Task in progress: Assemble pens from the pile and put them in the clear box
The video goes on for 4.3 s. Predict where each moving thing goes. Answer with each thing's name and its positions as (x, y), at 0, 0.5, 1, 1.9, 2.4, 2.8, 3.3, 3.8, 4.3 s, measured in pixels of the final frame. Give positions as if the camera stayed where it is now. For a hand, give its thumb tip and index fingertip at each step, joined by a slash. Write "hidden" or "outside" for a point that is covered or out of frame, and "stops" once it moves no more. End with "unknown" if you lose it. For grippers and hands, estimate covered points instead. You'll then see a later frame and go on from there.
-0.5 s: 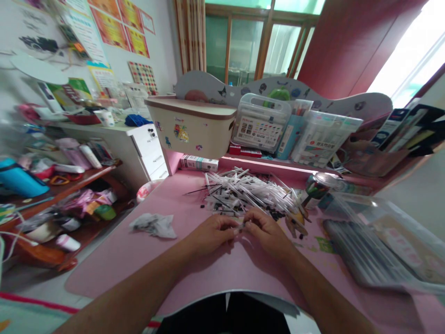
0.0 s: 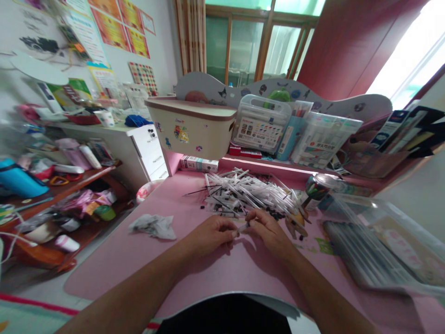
translucent white pen: (238, 230) (237, 231) (236, 232) (211, 205) (226, 209) (230, 210) (228, 212) (230, 213) (257, 206)
left hand: (241, 238)/(240, 241) (240, 237)/(239, 240) (240, 239)/(239, 243) (217, 200)/(214, 198) (214, 201)/(217, 202) (221, 204)/(224, 206) (229, 208)/(228, 210) (233, 210)/(231, 211) (242, 228)/(242, 223)
right hand: (249, 221)/(250, 228) (251, 222)/(250, 227) (247, 220)/(252, 232) (229, 236)/(226, 240) (248, 215)/(252, 217) (246, 213)/(248, 214) (246, 213)/(249, 217) (244, 216)/(248, 217) (275, 204)/(275, 199)

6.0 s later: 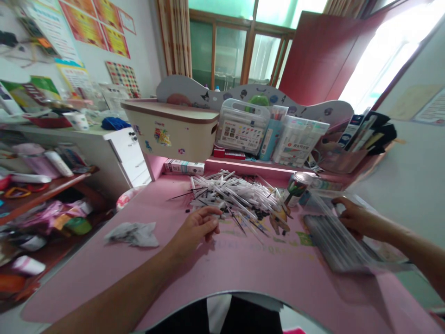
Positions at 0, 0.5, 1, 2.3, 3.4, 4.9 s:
translucent white pen: hidden hidden hidden (221, 230) (226, 237) (212, 251)
thin black ink refill: (238, 223) (238, 223) (238, 223) (240, 219) (248, 218) hidden
left hand: (222, 221)/(221, 216) (222, 221)/(221, 218) (220, 220)/(219, 217) (228, 229)/(230, 228) (235, 241)/(237, 239) (226, 229)/(228, 212)
right hand: (336, 218)/(327, 207) (337, 213)/(327, 204) (263, 231)/(263, 236) (242, 224)/(237, 215) (243, 221)/(248, 219) (264, 219)/(263, 221)

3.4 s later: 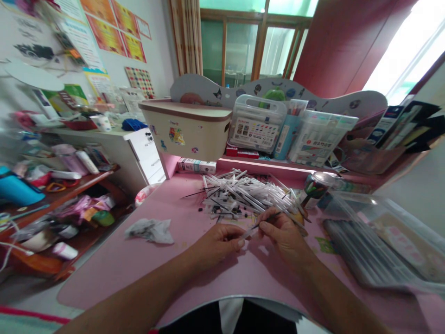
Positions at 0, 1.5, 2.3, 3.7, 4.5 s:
translucent white pen: (241, 239) (226, 253) (236, 258) (234, 255) (235, 255)
left hand: (250, 244)/(252, 242) (241, 231)/(242, 213) (251, 253)/(255, 240) (251, 255)/(256, 254) (251, 257)/(255, 256)
right hand: (259, 224)/(263, 221) (279, 222)/(278, 224) (256, 231)/(255, 225) (256, 236)/(255, 239) (256, 237)/(255, 241)

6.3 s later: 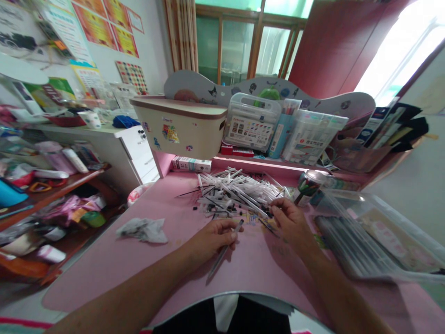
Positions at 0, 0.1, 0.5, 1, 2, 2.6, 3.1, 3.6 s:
translucent white pen: (224, 252) (224, 251) (221, 249) (216, 247) (230, 229) (229, 218) stops
left hand: (241, 236)/(242, 231) (239, 233)/(241, 229) (235, 230)/(238, 225) (231, 222)/(230, 219) (227, 213)/(226, 219) (223, 212)/(221, 210) (228, 215)/(226, 215) (231, 218)/(227, 217)

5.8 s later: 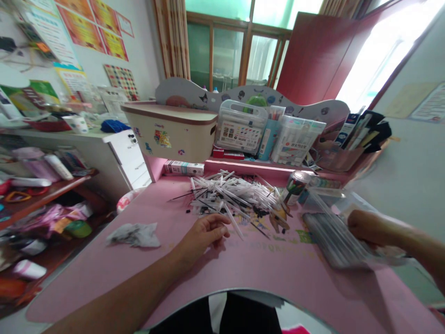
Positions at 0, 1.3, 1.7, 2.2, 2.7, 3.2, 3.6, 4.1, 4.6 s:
translucent white pen: (233, 221) (220, 234) (211, 237) (211, 244) (217, 242) (221, 238) (218, 234) (212, 245) (211, 247)
thin black ink refill: (259, 229) (259, 229) (255, 229) (250, 229) (257, 203) (246, 214) hidden hidden hidden
left hand: (230, 228)/(229, 224) (224, 218)/(221, 224) (220, 218)/(217, 220) (225, 225)/(220, 227) (231, 232)/(227, 231) (235, 233)/(230, 234) (225, 223)/(221, 222) (224, 226)/(223, 205) (224, 231)/(226, 212)
right hand: (343, 201)/(359, 218) (227, 242)/(229, 248) (258, 222)/(257, 226) (245, 226)/(247, 224) (255, 202)/(257, 203) (243, 215)/(245, 213) (244, 223)/(238, 223) (235, 218)/(229, 214) (236, 221)/(231, 220)

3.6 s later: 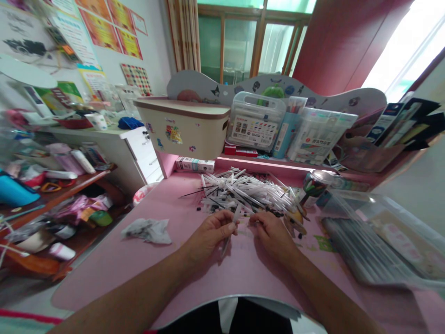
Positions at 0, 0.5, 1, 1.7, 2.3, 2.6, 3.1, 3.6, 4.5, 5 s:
translucent white pen: (229, 236) (223, 247) (222, 249) (226, 253) (231, 249) (231, 248) stops
left hand: (238, 225)/(233, 223) (237, 228)/(235, 205) (236, 233)/(238, 212) (239, 240)/(242, 215) (245, 244)/(245, 232) (245, 244)/(246, 235) (247, 249)/(248, 239) (247, 249)/(246, 242) stops
right hand: (257, 224)/(250, 224) (247, 219)/(240, 214) (248, 221)/(243, 220) (250, 221)/(252, 217) (250, 228)/(252, 220) (248, 229)/(251, 220) (248, 227)/(253, 234) (249, 228)/(254, 233) (249, 229)/(252, 234) (249, 227)/(256, 236)

